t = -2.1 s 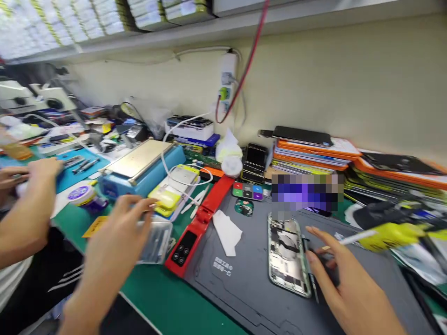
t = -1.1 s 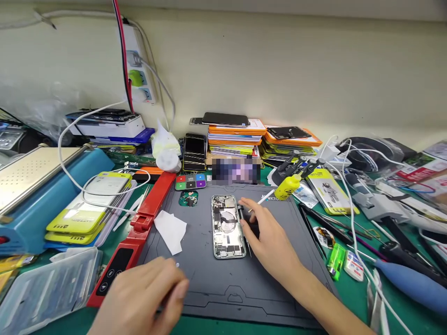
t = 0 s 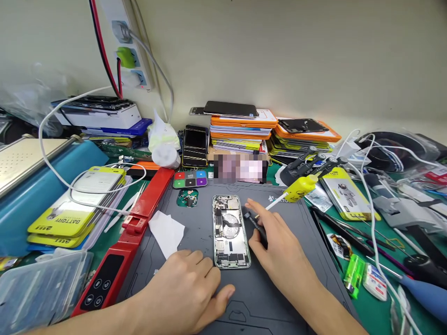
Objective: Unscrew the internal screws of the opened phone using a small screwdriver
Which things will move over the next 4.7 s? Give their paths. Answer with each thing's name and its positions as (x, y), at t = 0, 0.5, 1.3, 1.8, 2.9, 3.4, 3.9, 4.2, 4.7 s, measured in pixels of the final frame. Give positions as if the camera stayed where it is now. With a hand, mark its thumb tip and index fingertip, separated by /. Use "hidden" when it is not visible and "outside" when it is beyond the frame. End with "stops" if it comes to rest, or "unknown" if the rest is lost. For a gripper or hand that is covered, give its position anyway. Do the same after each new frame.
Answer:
small gray screwdriver: (254, 224) (264, 217) (267, 224) (264, 230) (225, 233) (226, 235) (228, 235) (227, 239) (226, 241)
long white pen-like tool: (275, 203) (314, 214) (318, 220) (349, 234) (284, 237) (284, 238) (287, 240) (292, 248) (278, 245)
left hand: (222, 281)/(210, 292) (216, 174)/(219, 161) (219, 181)/(220, 179) (215, 259)/(206, 271) (219, 291)/(209, 298) (219, 289)/(208, 296) (219, 290)/(209, 299) stops
right hand: (260, 229)/(249, 201) (265, 227)/(279, 199) (263, 224)/(275, 206) (263, 233)/(294, 208) (228, 240)/(237, 219) (229, 243)/(238, 225) (230, 243)/(236, 224) (228, 246)/(233, 235) (238, 249)/(228, 239)

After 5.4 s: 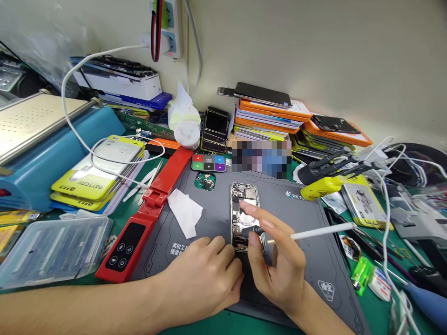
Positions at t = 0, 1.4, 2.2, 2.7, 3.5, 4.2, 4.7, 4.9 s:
small gray screwdriver: (257, 238) (268, 230) (260, 228) (257, 232) (255, 231) (258, 231) (264, 235) (264, 235)
long white pen-like tool: (313, 234) (333, 231) (318, 229) (321, 237) (321, 234) (322, 233) (340, 238) (344, 244)
left hand: (236, 273)/(227, 277) (226, 232)/(222, 236) (224, 231)/(220, 237) (224, 231)/(221, 236) (225, 232)/(222, 235) (222, 232)/(221, 236) (226, 233)/(225, 237) (227, 235)/(226, 239)
right hand: (256, 238)/(258, 217) (262, 234)/(286, 210) (251, 231)/(262, 212) (255, 238)/(263, 219) (257, 235)/(265, 215) (263, 240)/(270, 219) (265, 236)/(286, 217) (265, 240)/(289, 227)

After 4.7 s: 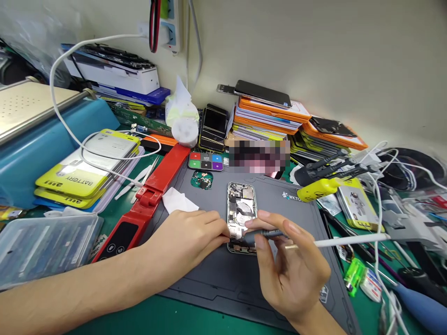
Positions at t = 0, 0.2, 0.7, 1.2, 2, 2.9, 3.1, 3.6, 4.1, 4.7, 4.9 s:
small gray screwdriver: (261, 236) (261, 237) (269, 229) (260, 216) (255, 216) (255, 216) (254, 215) (254, 216) (257, 218) stops
long white pen-like tool: (339, 241) (343, 248) (353, 241) (322, 217) (308, 216) (305, 209) (305, 203) (309, 209) (311, 214) (314, 216) (313, 217)
right hand: (261, 237)/(285, 219) (261, 241)/(289, 230) (263, 228)/(295, 208) (255, 215)/(275, 190) (249, 215)/(256, 194) (245, 217)/(250, 194) (252, 222)/(254, 192) (257, 224)/(261, 197) (256, 226)/(261, 199) (257, 227)/(264, 201) (257, 228)/(263, 202)

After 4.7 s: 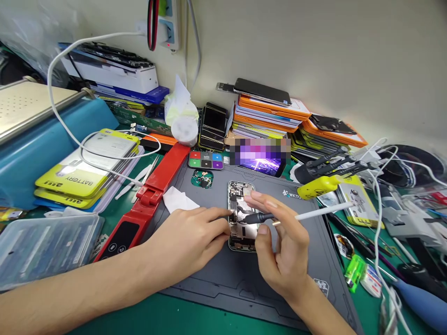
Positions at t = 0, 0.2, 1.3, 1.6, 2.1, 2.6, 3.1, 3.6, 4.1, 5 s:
small gray screwdriver: (259, 218) (259, 218) (262, 217) (271, 216) (268, 219) (256, 226) (252, 225) (245, 225) stops
long white pen-like tool: (316, 213) (315, 215) (315, 215) (343, 216) (334, 213) (321, 225) (312, 225) (302, 211) (298, 214) (296, 215)
right hand: (258, 225)/(265, 199) (258, 226)/(265, 200) (253, 219)/(262, 196) (262, 216)/(287, 190) (261, 218)/(284, 187) (251, 227)/(265, 203) (246, 226)/(249, 205) (246, 227)/(238, 204) stops

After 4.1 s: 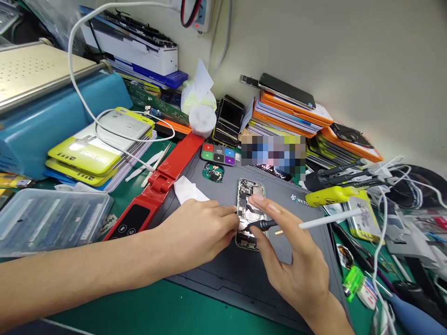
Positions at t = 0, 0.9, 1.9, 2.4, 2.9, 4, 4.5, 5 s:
small gray screwdriver: (264, 224) (261, 224) (260, 224) (260, 225) (260, 225) (299, 216) (309, 221) (303, 219)
long white pen-like tool: (323, 221) (321, 222) (324, 220) (323, 221) (321, 222) (393, 214) (380, 216) (332, 202)
left hand: (229, 226)/(227, 232) (228, 226)/(227, 232) (233, 260)/(228, 259) (232, 255)/(227, 257) (233, 258)/(226, 259) (242, 286)/(240, 275) (224, 241)/(229, 247) (224, 231)/(234, 240)
right hand: (258, 228)/(261, 204) (260, 229)/(260, 203) (269, 236)/(267, 204) (265, 235)/(268, 203) (263, 234)/(259, 206) (296, 220)/(340, 185) (304, 221)/(334, 190) (293, 217)/(298, 187)

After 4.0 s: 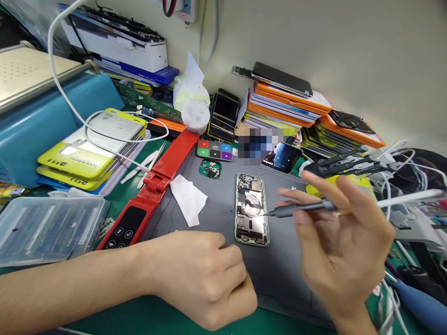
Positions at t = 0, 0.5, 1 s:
small gray screwdriver: (297, 208) (309, 212) (303, 210)
long white pen-like tool: (395, 201) (382, 203) (332, 192)
left hand: (243, 281)/(241, 271) (223, 237)/(229, 244) (223, 227)/(233, 236)
right hand: (295, 212)/(338, 174) (304, 213)/(333, 180) (293, 209)/(296, 178)

